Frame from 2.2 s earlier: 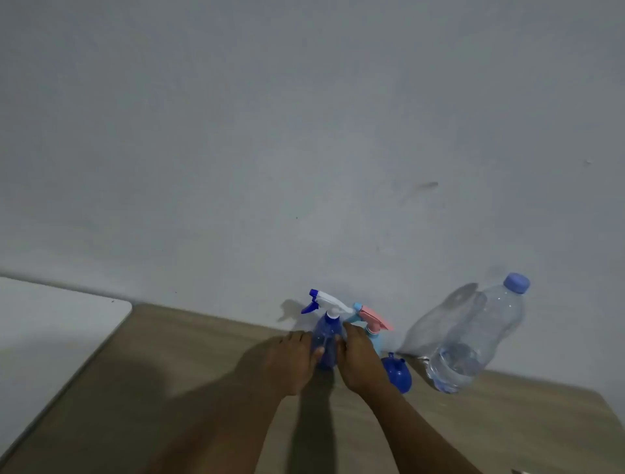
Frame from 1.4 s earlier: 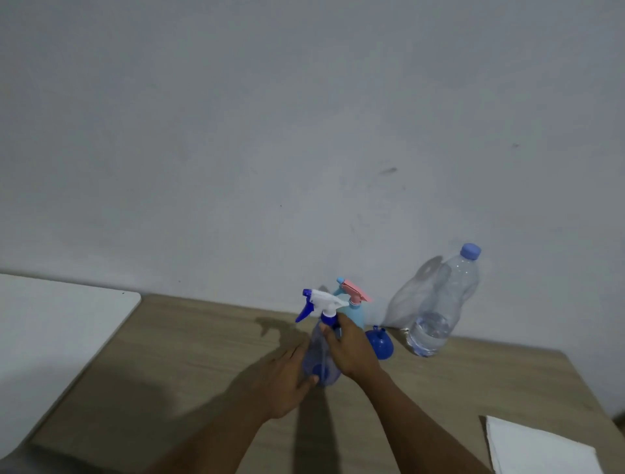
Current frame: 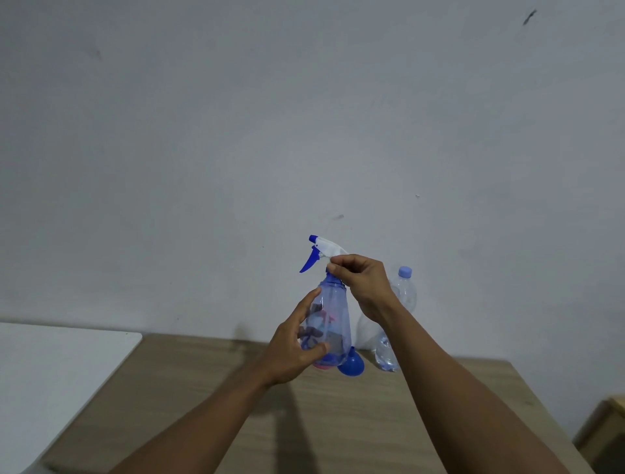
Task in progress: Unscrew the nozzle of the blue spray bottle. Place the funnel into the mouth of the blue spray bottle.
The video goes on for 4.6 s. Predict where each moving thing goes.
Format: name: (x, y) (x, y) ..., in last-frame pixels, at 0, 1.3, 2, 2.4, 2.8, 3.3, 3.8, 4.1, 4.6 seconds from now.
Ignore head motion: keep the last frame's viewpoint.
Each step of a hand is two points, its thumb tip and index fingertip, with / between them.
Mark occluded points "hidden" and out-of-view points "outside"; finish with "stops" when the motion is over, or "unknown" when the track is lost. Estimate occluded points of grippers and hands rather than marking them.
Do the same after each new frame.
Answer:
translucent blue spray bottle body: (328, 324) (313, 330) (311, 330) (308, 342) (305, 372) (325, 401) (326, 407) stops
white and blue trigger nozzle: (327, 249) (318, 251) (315, 252) (331, 230) (374, 259) (379, 405) (378, 420) (378, 421) (376, 428)
left hand: (331, 342)/(319, 293) (319, 353)/(306, 301) (318, 356)/(304, 301) (312, 372)/(304, 315) (311, 402)/(301, 350) (331, 431)/(318, 380) (323, 426)/(309, 386) (322, 427)/(304, 395) (322, 420)/(301, 404)
right hand: (329, 267)/(329, 262) (321, 271)/(316, 265) (321, 272)/(314, 267) (333, 253)/(329, 246) (377, 275)/(372, 269) (387, 402)/(387, 399) (383, 411)/(386, 410) (380, 392)/(387, 394) (350, 368)/(350, 353)

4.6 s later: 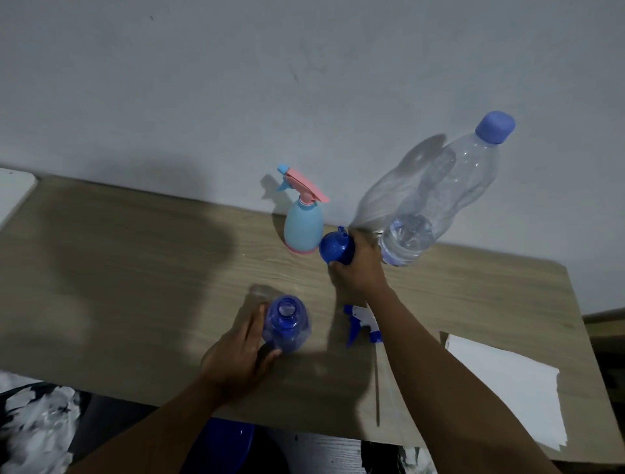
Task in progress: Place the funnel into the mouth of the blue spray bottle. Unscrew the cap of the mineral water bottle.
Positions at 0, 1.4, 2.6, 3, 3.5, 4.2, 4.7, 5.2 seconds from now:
translucent blue spray bottle body: (287, 325) (287, 325) (286, 326) (283, 330) (280, 335) (298, 346) stops
blue funnel: (336, 247) (321, 269) (299, 293) (291, 300) (285, 304) stops
clear mineral water bottle: (442, 193) (442, 193) (442, 193) (442, 193) (442, 193) (442, 193) (443, 229) (472, 335)
light blue bottle cap: (495, 127) (495, 127) (495, 127) (495, 127) (495, 127) (495, 127) (519, 170) (599, 302)
left hand: (280, 340)/(259, 306) (278, 346)/(259, 299) (277, 350)/(262, 300) (278, 351)/(264, 303) (277, 353)/(260, 303) (454, 222)/(415, 187) (474, 232)/(449, 198) (531, 373)/(500, 320)
right hand: (335, 266)/(340, 244) (347, 288)/(343, 284) (336, 313)/(327, 307) (327, 315)/(320, 310) (356, 314)/(348, 316) (482, 221)/(492, 192) (507, 251)/(510, 207) (565, 391)/(581, 331)

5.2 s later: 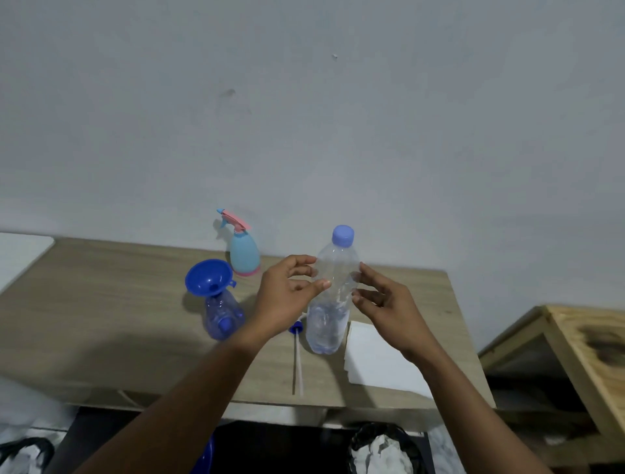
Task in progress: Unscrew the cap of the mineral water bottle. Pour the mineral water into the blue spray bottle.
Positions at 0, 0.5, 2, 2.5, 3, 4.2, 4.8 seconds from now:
clear mineral water bottle: (333, 293) (327, 308) (324, 315) (324, 316) (324, 316) (325, 312) (275, 314)
light blue bottle cap: (343, 236) (333, 255) (331, 261) (331, 258) (327, 250) (239, 367) (221, 373)
left hand: (328, 282)/(315, 260) (323, 300)/(309, 275) (328, 260)/(335, 254) (347, 261)/(330, 255) (334, 252)/(324, 240) (243, 377)/(234, 360) (199, 302)/(189, 261)
right hand: (358, 298)/(361, 263) (344, 323)/(353, 281) (322, 324)/(342, 281) (325, 321)/(343, 280) (324, 322)/(343, 281) (315, 314)/(348, 282) (249, 283)/(268, 237)

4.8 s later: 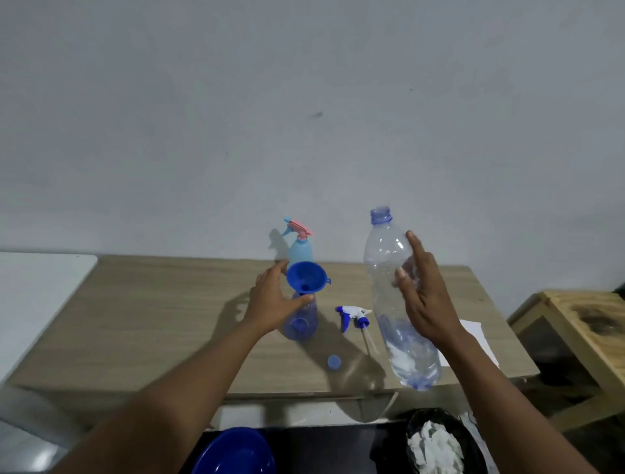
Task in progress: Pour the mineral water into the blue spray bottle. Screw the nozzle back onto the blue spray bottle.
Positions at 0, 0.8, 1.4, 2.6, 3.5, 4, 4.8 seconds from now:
clear mineral water bottle: (399, 298) (403, 343) (404, 340) (404, 339) (417, 305) (416, 301) (419, 296)
right hand: (401, 269)/(409, 232) (360, 293)/(350, 262) (357, 293)/(346, 265) (358, 293)/(348, 265) (425, 293)/(454, 265) (402, 297)/(412, 290) (330, 281)/(325, 290)

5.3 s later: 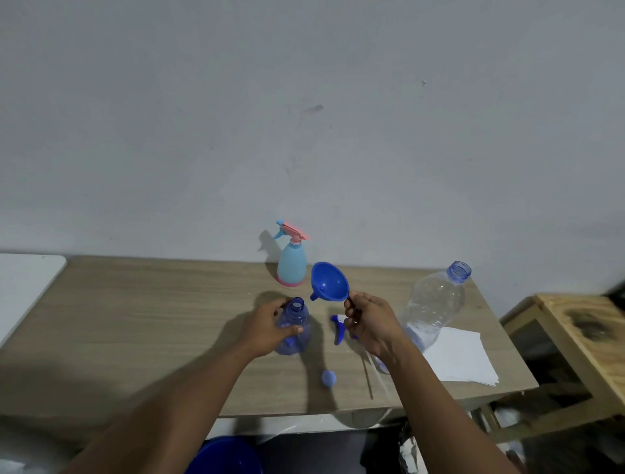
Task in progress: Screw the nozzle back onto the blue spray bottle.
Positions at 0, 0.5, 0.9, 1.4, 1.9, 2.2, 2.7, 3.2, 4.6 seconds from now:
translucent blue spray bottle body: (293, 327) (293, 327) (293, 327) (257, 341) (260, 343) (268, 341) (270, 322) (279, 325) (300, 312)
white and blue trigger nozzle: (340, 325) (340, 325) (340, 325) (341, 320) (343, 317) (345, 310) (347, 250) (339, 134) (309, 209)
blue funnel: (329, 282) (304, 321) (299, 336) stops
left hand: (303, 332)/(295, 304) (265, 342)/(257, 311) (258, 349)/(253, 312) (256, 351)/(247, 312) (259, 356)/(247, 318) (268, 351)/(258, 318) (267, 326)/(253, 290) (265, 327)/(265, 286) (287, 309)/(291, 260)
right hand: (351, 295)/(344, 298) (319, 334)/(319, 340) (316, 347)/(312, 342) (341, 324)/(353, 309) (338, 313)/(348, 319) (346, 320)/(353, 306) (351, 263)/(361, 246) (339, 159)/(359, 128) (331, 238)/(315, 218)

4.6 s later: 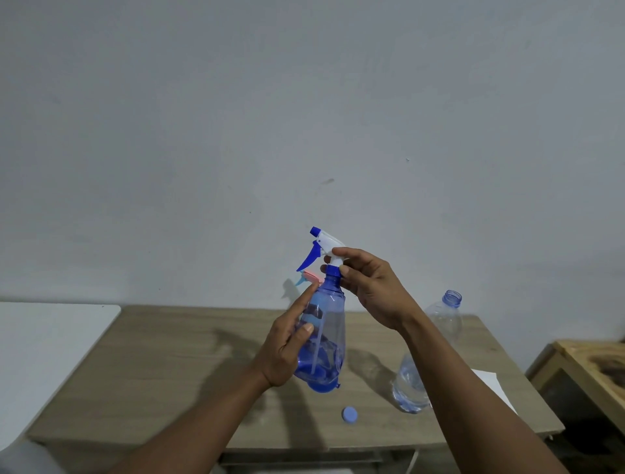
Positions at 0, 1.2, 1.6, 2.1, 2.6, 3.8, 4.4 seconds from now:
translucent blue spray bottle body: (322, 332) (326, 330) (324, 330) (322, 328) (321, 326) (349, 383) (351, 433)
white and blue trigger nozzle: (328, 244) (332, 243) (329, 244) (327, 244) (326, 243) (348, 302) (318, 358)
left hand: (315, 318)/(316, 284) (319, 313)/(319, 279) (318, 316)/(318, 280) (317, 313)/(315, 279) (317, 316)/(316, 279) (277, 362)/(263, 341) (273, 417)/(246, 374)
right hand: (344, 267)/(332, 252) (341, 268)/(333, 251) (341, 267)/(332, 252) (333, 269)/(328, 250) (333, 270)/(329, 246) (339, 299)/(331, 308) (309, 354)/(316, 376)

